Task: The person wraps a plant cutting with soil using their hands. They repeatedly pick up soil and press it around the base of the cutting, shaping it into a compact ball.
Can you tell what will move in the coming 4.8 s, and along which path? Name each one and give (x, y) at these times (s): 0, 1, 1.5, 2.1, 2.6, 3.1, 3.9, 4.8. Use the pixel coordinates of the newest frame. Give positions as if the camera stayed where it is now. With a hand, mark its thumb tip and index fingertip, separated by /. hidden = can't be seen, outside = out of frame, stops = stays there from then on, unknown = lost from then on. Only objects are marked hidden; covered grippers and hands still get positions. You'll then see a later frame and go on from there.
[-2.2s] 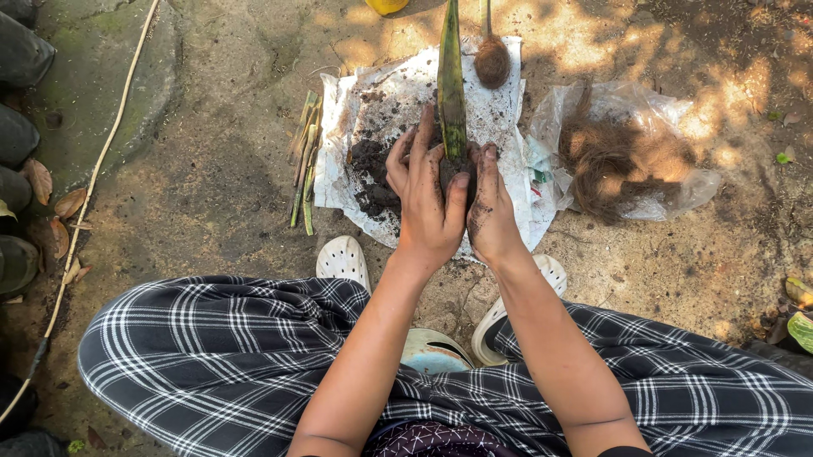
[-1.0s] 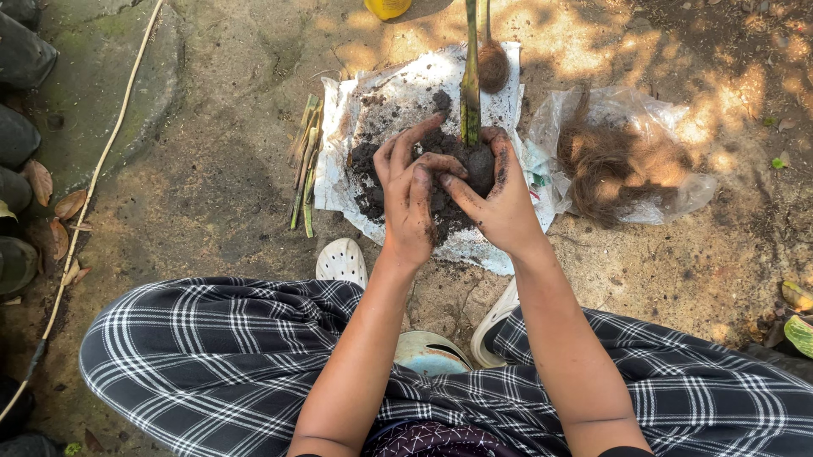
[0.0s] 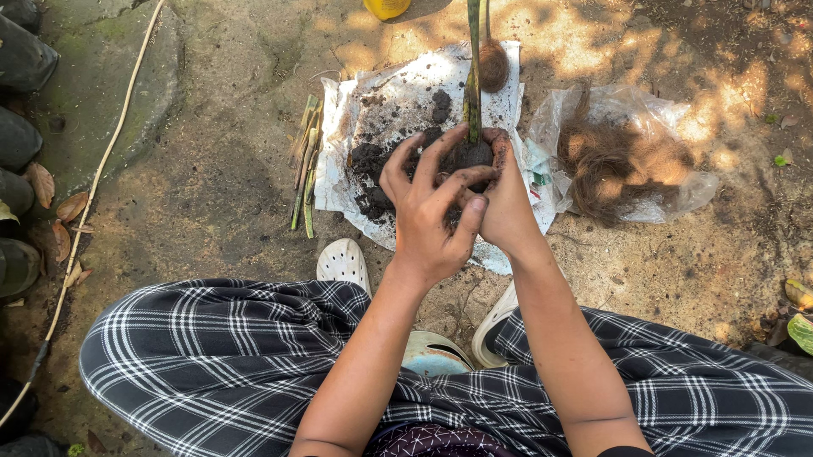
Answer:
snake plant cutting with soil ball: (474, 132) (475, 139) (512, 133) (525, 125) (528, 125) (458, 148) (469, 163) (491, 169)
left hand: (483, 197)/(487, 176) (418, 155)/(437, 143) (505, 205)/(500, 155) (515, 222)/(510, 169) (495, 223)/(511, 169) (418, 181)/(443, 135) (492, 204)/(481, 198) (507, 202)/(480, 173)
right hand: (451, 180)/(470, 136) (532, 135)/(463, 144) (540, 135)/(491, 145) (545, 130)/(503, 144) (552, 126)/(508, 137) (537, 168)/(466, 133) (492, 159)/(479, 129) (491, 155)/(495, 149)

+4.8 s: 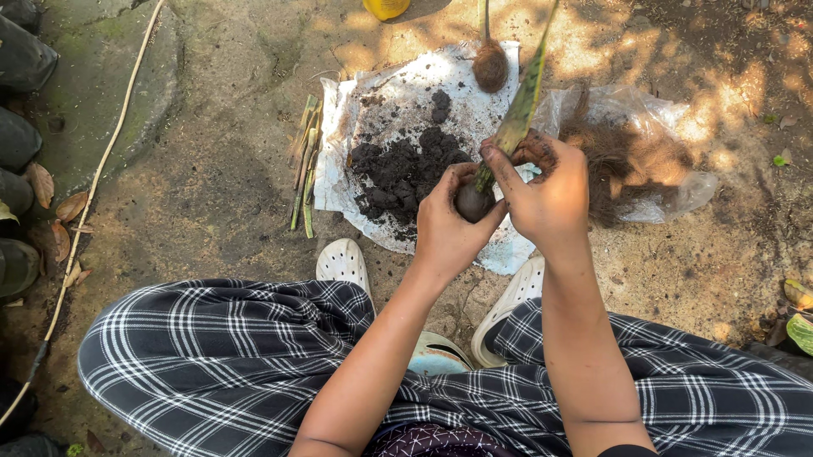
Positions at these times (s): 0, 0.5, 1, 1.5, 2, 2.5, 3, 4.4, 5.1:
snake plant cutting with soil ball: (489, 168) (496, 164) (492, 166) (443, 156) (434, 147) (459, 154) (490, 163) (498, 161) (503, 172)
left hand: (505, 200)/(479, 171) (496, 192)/(487, 188) (502, 201)/(490, 191) (428, 161)/(465, 174) (450, 165)/(459, 157) (484, 205)/(484, 171) (467, 180)/(497, 186) (508, 224)/(510, 191) (505, 239)/(516, 203)
right hand: (489, 154)/(494, 147) (492, 147)/(498, 143) (486, 154)/(489, 142) (482, 162)/(492, 112) (470, 183)/(461, 138) (487, 147)/(466, 147) (481, 162)/(481, 152) (495, 144)/(487, 128) (498, 155)/(490, 150)

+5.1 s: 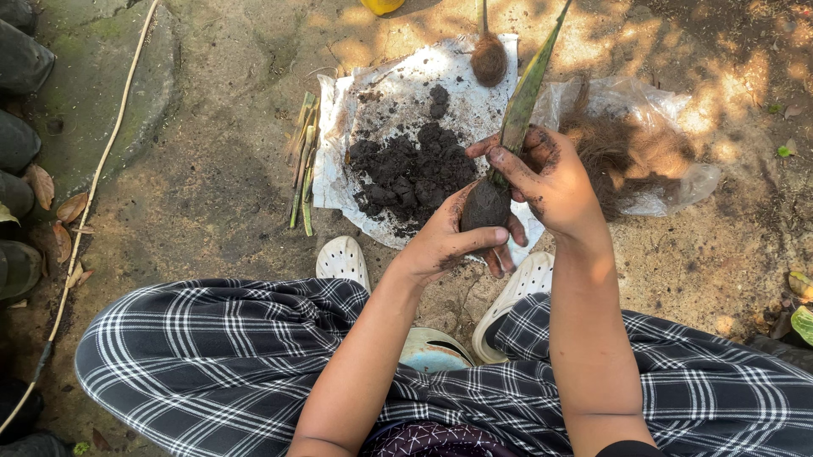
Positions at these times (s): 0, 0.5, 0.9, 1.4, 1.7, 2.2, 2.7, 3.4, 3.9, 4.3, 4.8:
snake plant cutting with soil ball: (502, 168) (502, 163) (500, 164) (489, 163) (485, 167) (488, 168) (485, 170) (473, 172) (470, 172) (477, 173) (489, 164)
left hand: (504, 235)/(515, 199) (519, 209)/(504, 184) (515, 209)/(496, 184) (501, 202)/(482, 169) (443, 168)/(496, 178) (459, 177)/(489, 184) (458, 177)/(488, 187) (475, 184)/(485, 200) (471, 185)/(483, 200) (445, 171)/(496, 193) (487, 185)/(495, 187)
right hand: (497, 151)/(488, 146) (491, 155)/(490, 142) (492, 154)/(495, 142) (486, 166)/(483, 144) (482, 176)/(474, 148) (483, 175)/(475, 148) (481, 171)/(471, 149) (481, 169)/(481, 155) (479, 171)/(483, 160) (487, 159)/(479, 151) (485, 158)/(480, 146)

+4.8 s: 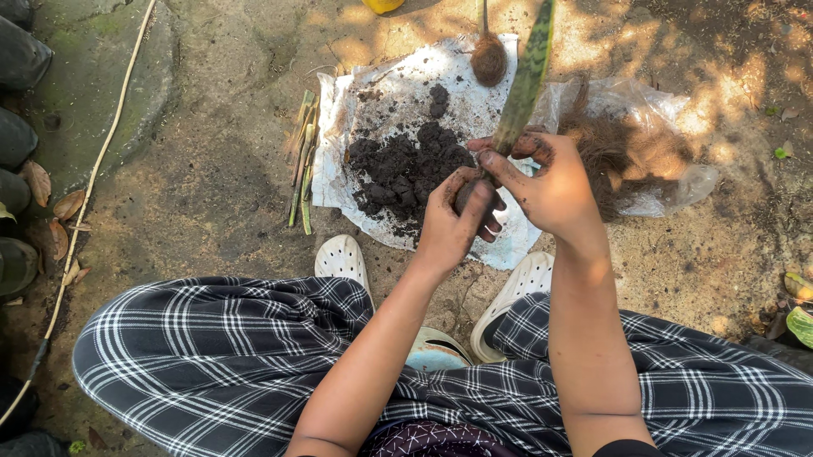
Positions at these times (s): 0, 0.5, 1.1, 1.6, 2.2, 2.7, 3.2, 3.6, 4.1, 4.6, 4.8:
snake plant cutting with soil ball: (490, 163) (493, 165) (496, 165) (491, 167) (453, 163) (419, 170) (378, 173) (369, 174) stops
left hand: (488, 184)/(496, 186) (515, 214)/(502, 198) (515, 216)/(504, 203) (505, 203)/(499, 186) (487, 212)/(460, 174) (433, 181)/(438, 187) (390, 172)/(401, 189) (380, 175)/(394, 193) (382, 182)/(392, 199) stops
right hand: (487, 157)/(481, 145) (479, 166)/(474, 148) (483, 163)/(477, 147) (481, 167)/(475, 147) (460, 155)/(466, 148) (431, 143)/(424, 128) (447, 185)/(449, 173) (430, 189)/(432, 174) (417, 203)/(419, 179) (424, 198)/(414, 171) (414, 194)/(383, 163)

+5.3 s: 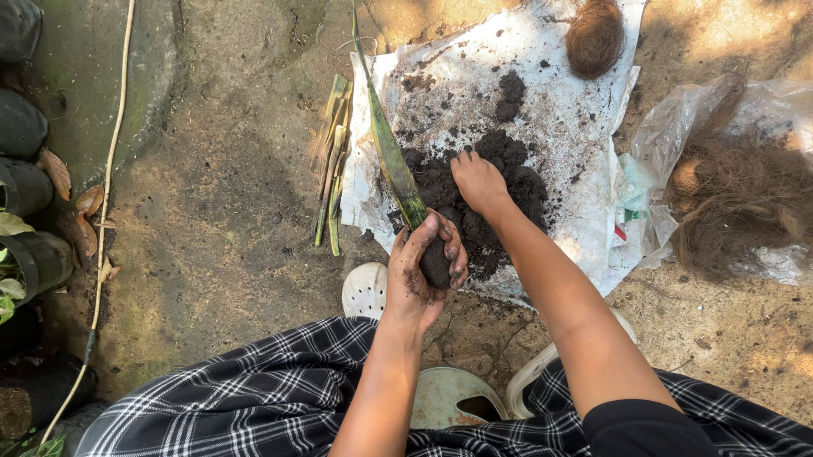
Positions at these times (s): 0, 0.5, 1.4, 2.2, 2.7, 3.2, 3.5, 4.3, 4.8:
snake plant cutting with soil ball: (412, 207) (415, 207) (413, 209) (416, 210) (416, 209) (425, 203) (427, 197) (483, 172) (450, 167)
handful of dark soil: hidden hidden hidden (502, 193) (517, 171) (523, 171) (530, 161) (565, 179) (567, 173)
left hand: (430, 217)/(441, 234) (431, 217)/(445, 235) (431, 219)/(444, 237) (430, 218)/(446, 237) (428, 216)/(445, 236) (434, 210)/(452, 233) (436, 204)/(455, 227) (505, 193)/(504, 191) (470, 157)/(471, 165)
right hand: (465, 172)/(458, 161) (472, 191)/(481, 161) (506, 220)/(479, 165) (501, 193)/(482, 168) (491, 168)/(484, 158) (510, 151)/(497, 141) (527, 111)/(518, 136) (551, 108)/(568, 157) (567, 112)/(545, 131)

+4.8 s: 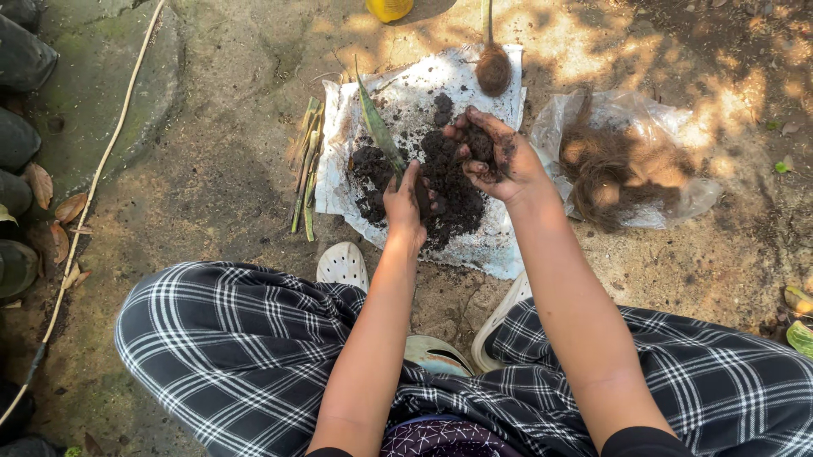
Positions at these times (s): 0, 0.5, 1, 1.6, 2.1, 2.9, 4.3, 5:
snake plant cutting with soil ball: (400, 169) (418, 150) (461, 148) (467, 147) (419, 153) (446, 157) (437, 153) (436, 149)
handful of dark soil: (481, 146) (505, 170) (527, 170) (496, 184) (489, 195) (497, 187) (469, 172) (462, 177)
left hand: (414, 159)/(416, 167) (435, 143)/(437, 156) (484, 161)/(482, 158) (482, 168)/(473, 160) (399, 141)/(435, 165) (419, 144)/(458, 168) (421, 145)/(449, 153) (441, 151)/(452, 160)
right hand: (473, 103)/(461, 117) (500, 98)/(514, 150) (529, 95)/(533, 146) (502, 119)/(468, 141) (476, 145)/(466, 163) (504, 132)/(503, 168) (464, 170)/(459, 150) (455, 180)/(457, 162)

